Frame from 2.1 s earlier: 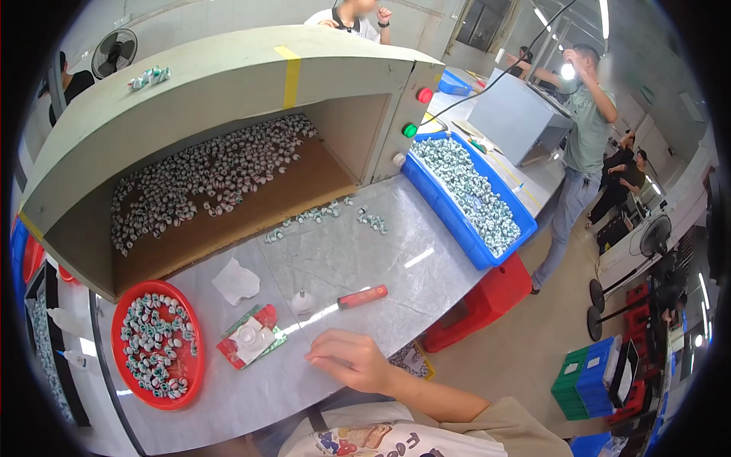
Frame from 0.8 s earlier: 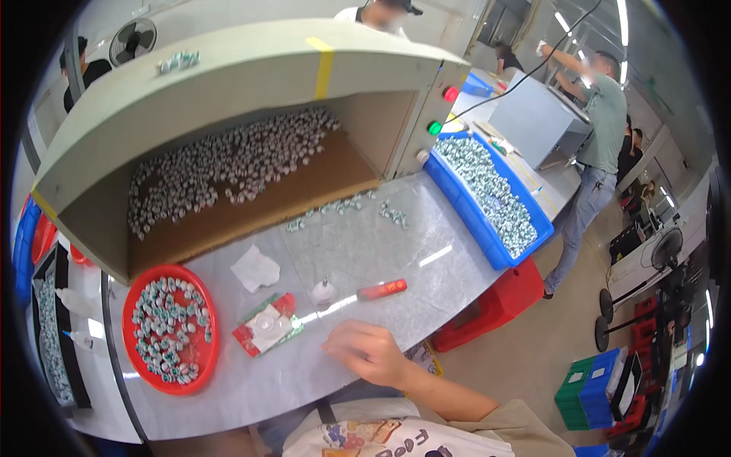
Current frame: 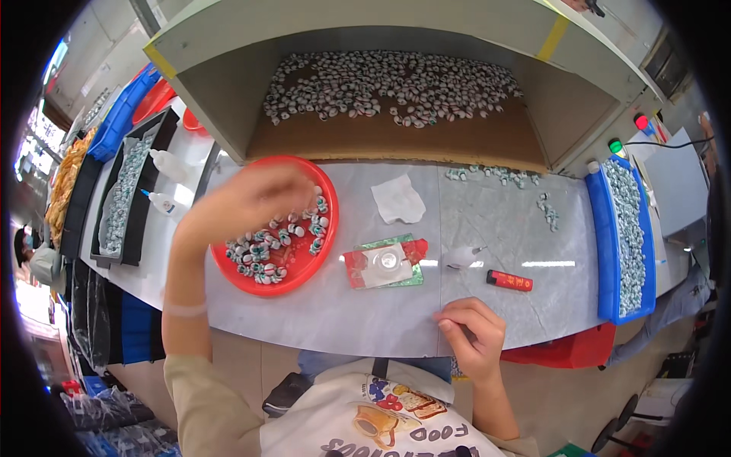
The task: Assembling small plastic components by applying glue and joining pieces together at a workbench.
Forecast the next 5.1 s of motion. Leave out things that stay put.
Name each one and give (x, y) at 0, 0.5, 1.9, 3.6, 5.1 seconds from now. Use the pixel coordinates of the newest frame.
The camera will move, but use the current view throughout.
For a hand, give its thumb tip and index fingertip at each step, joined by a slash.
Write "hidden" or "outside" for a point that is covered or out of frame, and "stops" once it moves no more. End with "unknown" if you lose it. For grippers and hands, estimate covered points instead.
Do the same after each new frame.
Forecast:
red lighter: (509, 280) (509, 280) (502, 260) (504, 269) hidden
needle-tip glue bottle: (461, 257) (461, 257) (461, 257) (461, 257) (470, 273)
left hand: (302, 201)/(308, 198) (327, 119)/(314, 113) (384, 338)/(386, 324) stops
right hand: (445, 321)/(444, 316) (447, 322)/(448, 318) (513, 251)/(499, 274) (516, 241)/(503, 276) (467, 270)/(466, 250)

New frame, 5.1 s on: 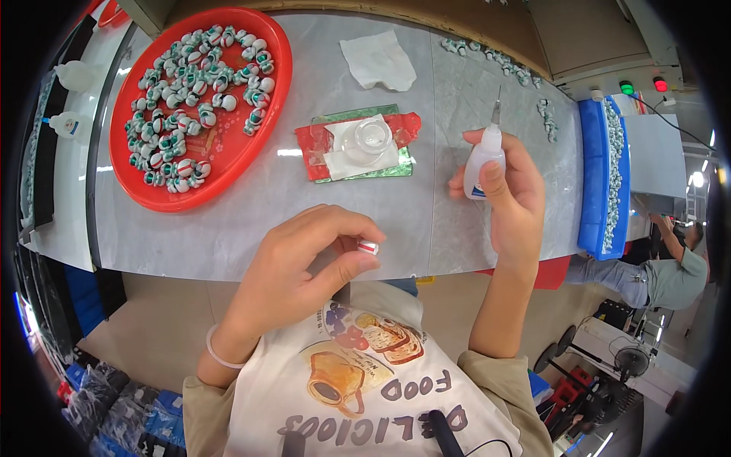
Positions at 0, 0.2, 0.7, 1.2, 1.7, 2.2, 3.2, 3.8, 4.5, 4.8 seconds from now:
needle-tip glue bottle: (484, 167) (494, 154) (491, 142) (478, 143) (472, 143) (516, 153) (506, 208) (493, 289) (489, 293) (480, 291)
white toy head with red stripe: (368, 247) (369, 246) (371, 249) (371, 253) (372, 252) (370, 253) (390, 233) (390, 242) (392, 241) (382, 237)
left hand: (370, 259)/(370, 238) (371, 261)/(373, 238) (375, 265)/(372, 242) (378, 270)/(373, 246) (378, 270)/(372, 246) (379, 272)/(369, 237) (401, 256)/(382, 217) (399, 256)/(381, 227) (402, 252)/(384, 227) (400, 249)/(382, 227)
right hand: (486, 162)/(473, 137) (491, 162)/(494, 134) (499, 132)/(507, 125) (490, 132)/(494, 123) (487, 131)/(490, 123) (549, 142)/(520, 136) (511, 280)/(510, 200) (454, 360)/(509, 261) (444, 356)/(505, 265) (439, 360)/(495, 271)

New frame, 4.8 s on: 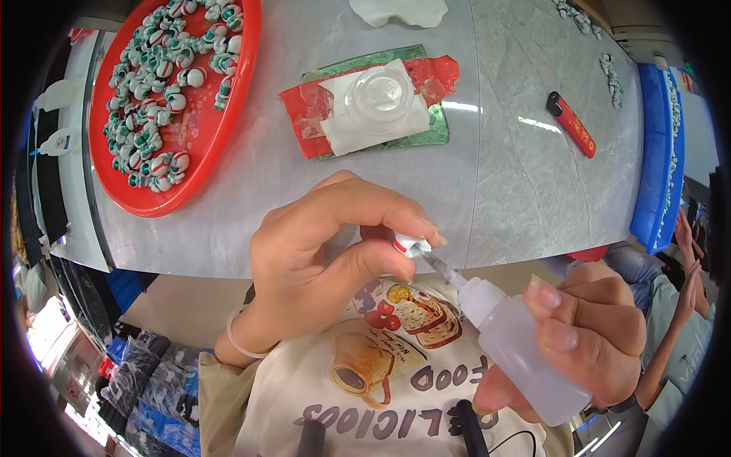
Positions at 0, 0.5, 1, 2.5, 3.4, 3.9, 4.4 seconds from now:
needle-tip glue bottle: (525, 352) (527, 366) (516, 364) (644, 227) (597, 141) (636, 264) (607, 286)
white toy head with red stripe: (411, 244) (423, 250) (419, 246) (418, 241) (420, 238) stops
left hand: (432, 269)/(413, 226) (430, 264)/(420, 227) (427, 270)/(415, 224) (419, 255)/(425, 216) (420, 266)/(417, 223) (424, 275)/(410, 211) (429, 275)/(414, 211)
right hand: (457, 402)/(552, 334) (455, 403)/(556, 340) (452, 400)/(545, 352) (629, 274)/(658, 201) (612, 166)/(580, 99) (634, 337)/(646, 222) (591, 362)/(615, 247)

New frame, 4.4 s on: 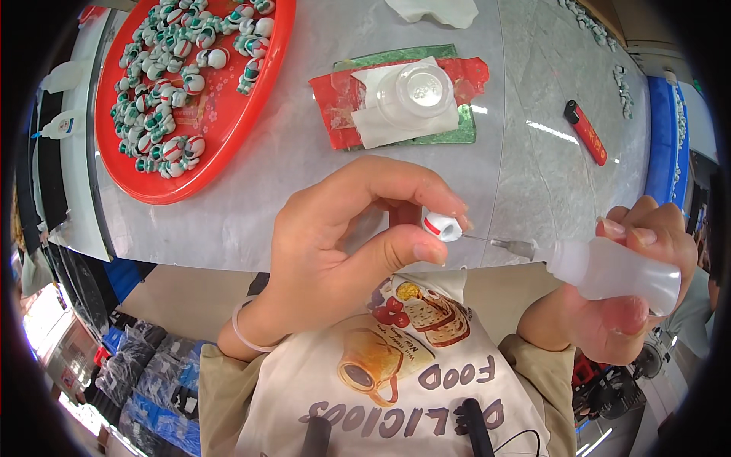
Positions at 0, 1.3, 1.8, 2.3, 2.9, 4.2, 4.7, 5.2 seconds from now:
needle-tip glue bottle: (617, 273) (572, 301) (551, 332) (534, 344) (531, 336) (523, 346) (610, 303) (537, 133)
left hand: (451, 266)/(434, 203) (449, 269)/(427, 199) (448, 270)/(427, 200) (452, 269)/(427, 201) (452, 257)/(427, 197) (461, 252)/(432, 196) (458, 251)/(434, 193) (454, 249)/(434, 191)
right hand: (606, 346)/(623, 236) (545, 372)/(611, 245) (472, 414)/(581, 332) (479, 362)/(567, 339) (461, 366)/(545, 308) (472, 388)/(562, 363) (587, 349)/(651, 258) (557, 156)/(586, 128)

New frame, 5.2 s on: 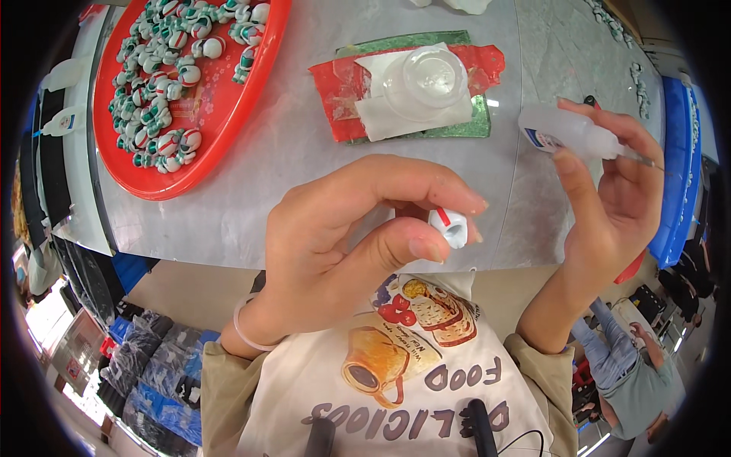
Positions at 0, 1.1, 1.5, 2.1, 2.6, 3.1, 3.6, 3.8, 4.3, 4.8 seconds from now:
white toy head with red stripe: (449, 226) (455, 238) (453, 236) (442, 237) (444, 234) (449, 229) (451, 229) (451, 235) (452, 251) (449, 254)
small white and green toy body: hidden hidden hidden hidden (601, 17) (685, 118) (522, 268) (490, 246) (477, 258) (471, 258)
left hand: (470, 262)/(448, 191) (466, 268)/(459, 207) (463, 267)/(457, 207) (446, 257)/(446, 210) (443, 249)/(457, 209) (449, 250)/(459, 201) (453, 257)/(448, 200) (450, 261)/(448, 203) (443, 261)/(446, 231) (440, 253)/(453, 238)
right hand: (579, 158)/(610, 130) (621, 78)/(627, 43) (613, 50)/(613, 12) (613, 41)/(610, 17) (608, 32)/(605, 17) (687, 122)/(675, 103) (524, 301)/(553, 268) (482, 272)/(526, 254) (457, 269)/(507, 270) (452, 268)/(497, 272)

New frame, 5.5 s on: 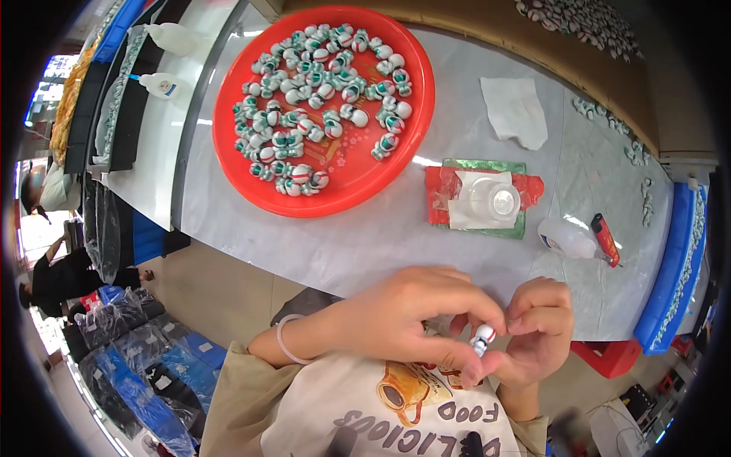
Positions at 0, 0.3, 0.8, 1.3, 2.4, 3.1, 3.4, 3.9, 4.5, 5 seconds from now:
needle-tip glue bottle: (567, 239) (567, 239) (567, 239) (567, 239) (567, 239) (613, 320) (612, 338) (582, 365) (570, 376) (561, 375)
white toy head with red stripe: (484, 334) (347, 159) (311, 170) stops
small white and green toy body: (479, 347) (344, 175) (314, 184) stops
white toy head with red stripe: hidden hidden hidden hidden outside (513, 299) (512, 306) (514, 301) stops
left hand: (471, 380)/(494, 331) (368, 189)/(365, 144) (345, 40)/(352, 26) outside outside (507, 311)/(514, 279) (506, 314)/(519, 290) (513, 309)/(518, 285) (529, 310)/(516, 284) (530, 310)/(518, 286)
right hand: (462, 368)/(519, 322) (501, 361)/(534, 309) (516, 320)/(528, 304) (516, 306)/(526, 299) (569, 262)/(593, 240) (607, 340)/(619, 294) (622, 358)/(624, 307) (538, 397)/(594, 350) (513, 414)/(586, 357) (503, 418)/(582, 367)

